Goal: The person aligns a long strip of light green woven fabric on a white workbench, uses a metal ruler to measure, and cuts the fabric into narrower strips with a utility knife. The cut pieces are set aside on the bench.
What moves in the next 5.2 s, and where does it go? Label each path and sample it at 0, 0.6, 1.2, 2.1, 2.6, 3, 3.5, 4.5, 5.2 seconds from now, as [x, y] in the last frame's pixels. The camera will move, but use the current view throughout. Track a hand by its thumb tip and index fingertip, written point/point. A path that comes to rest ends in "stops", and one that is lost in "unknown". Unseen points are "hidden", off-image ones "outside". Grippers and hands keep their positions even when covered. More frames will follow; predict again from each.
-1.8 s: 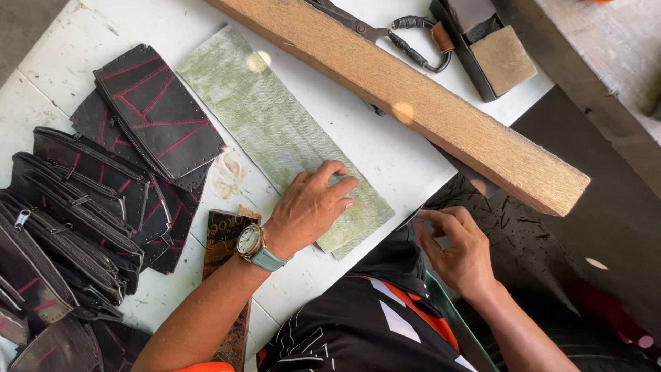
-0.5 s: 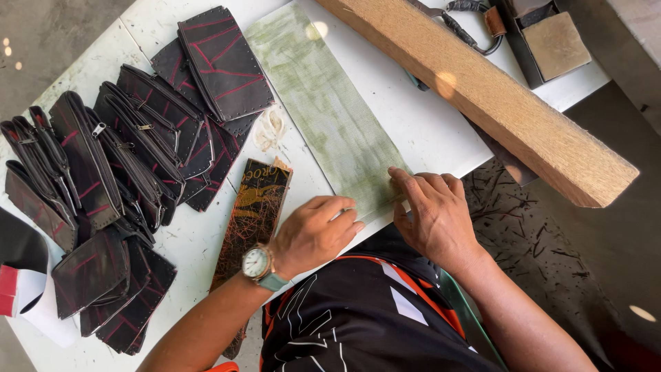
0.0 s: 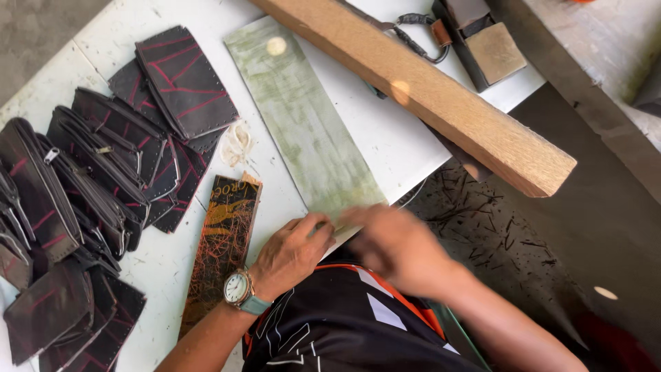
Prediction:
light green fabric strip: [305, 124] [305, 124] [304, 124] [303, 122] [305, 122] [304, 119] [305, 118] [309, 148] [288, 120]
left hand: [328, 243]/[328, 231] [330, 242]/[327, 227] [329, 244]/[330, 228] [325, 243]/[328, 229] [328, 208]/[326, 193] [339, 214]/[341, 186] [339, 211]/[339, 184] [306, 106]/[289, 71] [279, 88]/[259, 50]
right hand: [368, 247]/[351, 217] [367, 249]/[357, 222] [384, 242]/[373, 223] [354, 226]/[355, 186] [356, 222]/[355, 184] [439, 207]/[438, 187] [364, 200]/[357, 163] [365, 210]/[361, 169] [363, 195]/[355, 168]

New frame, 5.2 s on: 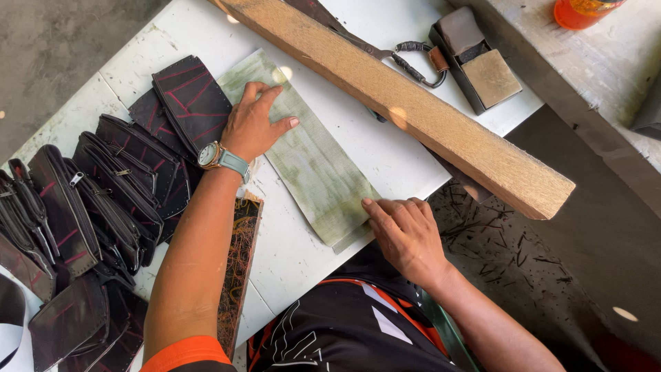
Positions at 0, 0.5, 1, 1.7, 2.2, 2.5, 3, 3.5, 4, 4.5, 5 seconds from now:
light green fabric strip: [302, 153] [303, 153] [302, 153] [302, 149] [302, 148] [302, 143] [305, 146] [308, 143] [311, 133] [327, 147] [325, 150]
left hand: [295, 123]/[277, 89] [296, 123]/[278, 89] [295, 123]/[278, 90] [254, 82]/[240, 50] [326, 240]/[339, 233] [327, 241]/[350, 231] [328, 255]/[349, 238] [322, 193]/[327, 180] [324, 206]/[348, 173] [285, 83]/[282, 69] [276, 67]/[270, 60]
right hand: [375, 224]/[365, 199] [377, 231]/[361, 212] [383, 233]/[369, 214] [379, 237]/[366, 213] [366, 229]/[366, 201] [361, 223]/[378, 184] [372, 256]/[358, 228] [358, 246]/[348, 214] [416, 260]/[417, 234] [402, 215]/[402, 184] [373, 191]/[375, 161]

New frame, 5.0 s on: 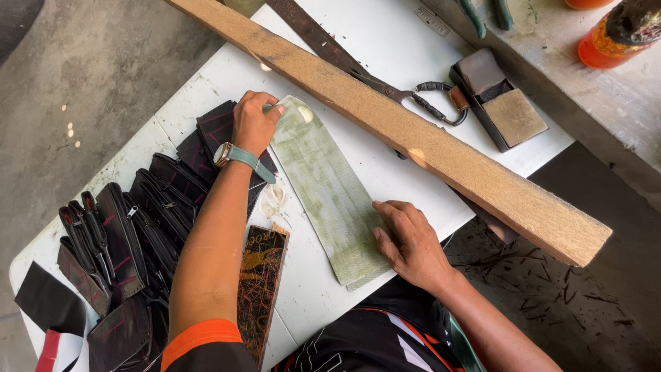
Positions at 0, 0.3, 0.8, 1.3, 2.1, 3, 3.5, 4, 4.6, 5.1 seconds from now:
light green fabric strip: [328, 191] [327, 192] [329, 186] [343, 176] [193, 212] [99, 280] [304, 137] [303, 141] [308, 148] [307, 148]
long wooden plank: [390, 124] [390, 124] [390, 124] [390, 124] [348, 126] [314, 213] [379, 243] stops
left hand: [281, 110]/[275, 104] [276, 115]/[272, 96] [265, 114]/[266, 103] [283, 109]/[274, 96] [136, 192]/[115, 160] outside [231, 72]/[215, 43] [246, 79]/[227, 55] [256, 90]/[230, 46] [233, 68]/[236, 56]
right hand: [376, 235]/[376, 205] [373, 237]/[373, 207] [454, 240]/[464, 212] [423, 239]/[428, 201] [497, 263]/[540, 191] [383, 327]/[420, 216] [408, 272]/[421, 200] [371, 196]/[398, 149] [366, 219]/[390, 164] [365, 218]/[389, 164]

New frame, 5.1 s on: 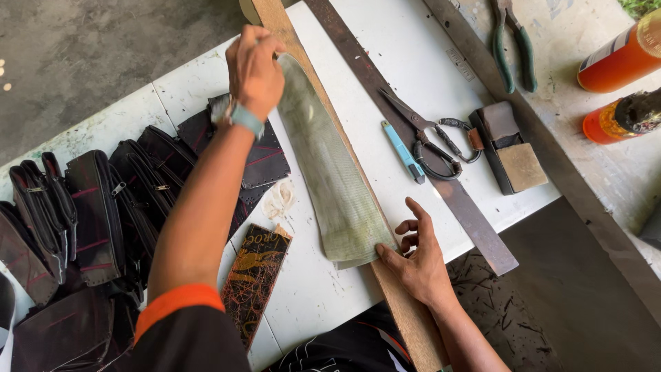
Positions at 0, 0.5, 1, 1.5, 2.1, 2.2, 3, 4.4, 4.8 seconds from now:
light green fabric strip: [333, 167] [330, 178] [328, 180] [327, 187] [322, 193] [323, 195] [332, 195] [343, 230] [343, 230]
long dark metal ruler: [405, 129] [405, 129] [405, 132] [406, 152] [350, 171] [351, 170] [368, 168] [493, 123] outside
left hand: [273, 67]/[282, 58] [328, 133]/[326, 103] [328, 144]/[327, 106] [333, 154]/[319, 100] [327, 147]/[300, 108] [322, 145]/[300, 109] [334, 160]/[313, 105] [348, 34]/[375, 9] outside
right hand: [379, 250]/[409, 202] [438, 245]/[473, 204] [483, 273]/[477, 229] [460, 321]/[449, 270] [426, 335]/[430, 285] [423, 335]/[429, 283] [458, 315]/[433, 288] [479, 259]/[475, 206] [444, 231]/[495, 165]

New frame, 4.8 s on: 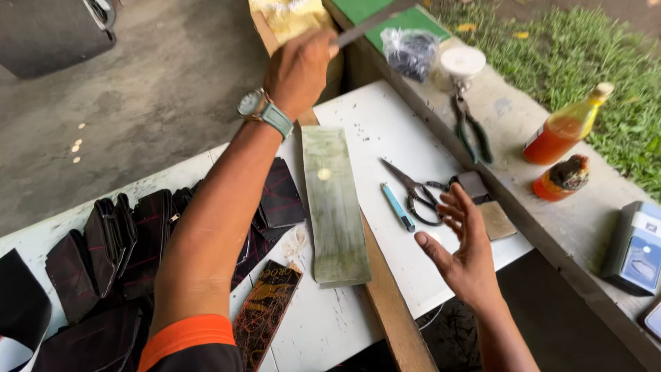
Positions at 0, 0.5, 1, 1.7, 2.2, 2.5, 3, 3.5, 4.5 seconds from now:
light green fabric strip: [334, 205] [334, 205] [334, 205] [324, 198] [323, 195] [318, 205] [323, 212] [316, 202] [313, 198]
long dark metal ruler: [377, 19] [337, 33] [366, 91] [404, 165] [384, 177] [385, 175] [355, 121] stops
left hand: [335, 46]/[333, 43] [349, 11]/outside unknown
right hand: [419, 241]/[457, 190] [393, 212]/[440, 160] [352, 212]/[407, 147] [433, 312]/[453, 256] [410, 314]/[429, 262] [412, 284]/[429, 239] [339, 170]/[335, 140] [310, 139]/[304, 123] [315, 131]/[311, 115]

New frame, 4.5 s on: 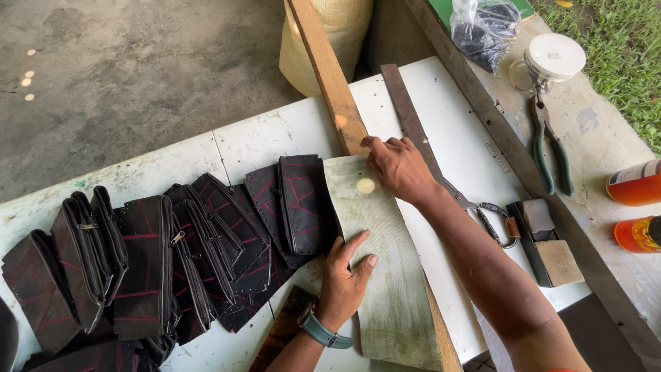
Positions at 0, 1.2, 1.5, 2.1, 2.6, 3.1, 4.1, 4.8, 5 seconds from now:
light green fabric strip: [384, 260] [384, 264] [387, 268] [397, 276] [394, 276] [402, 290] [404, 276] [397, 275] [402, 285]
long dark metal ruler: [421, 150] [421, 150] [421, 150] [467, 247] [468, 248] [468, 248] [468, 248] [452, 243] [441, 254]
left hand: [376, 256]/[367, 231] [364, 250]/[356, 225] [371, 254]/[361, 226] [369, 250]/[362, 221] [353, 237]/[355, 218] [383, 222]/[374, 191] [399, 236]/[381, 181] [385, 211]/[374, 174] [394, 213]/[382, 175]
right hand: [371, 160]/[369, 140] [516, 201]/[521, 187] [565, 370]/[596, 325] outside/[525, 355] [444, 354]/[464, 315] [446, 361]/[458, 323] outside/[480, 368] outside/[510, 352] outside/[502, 365]

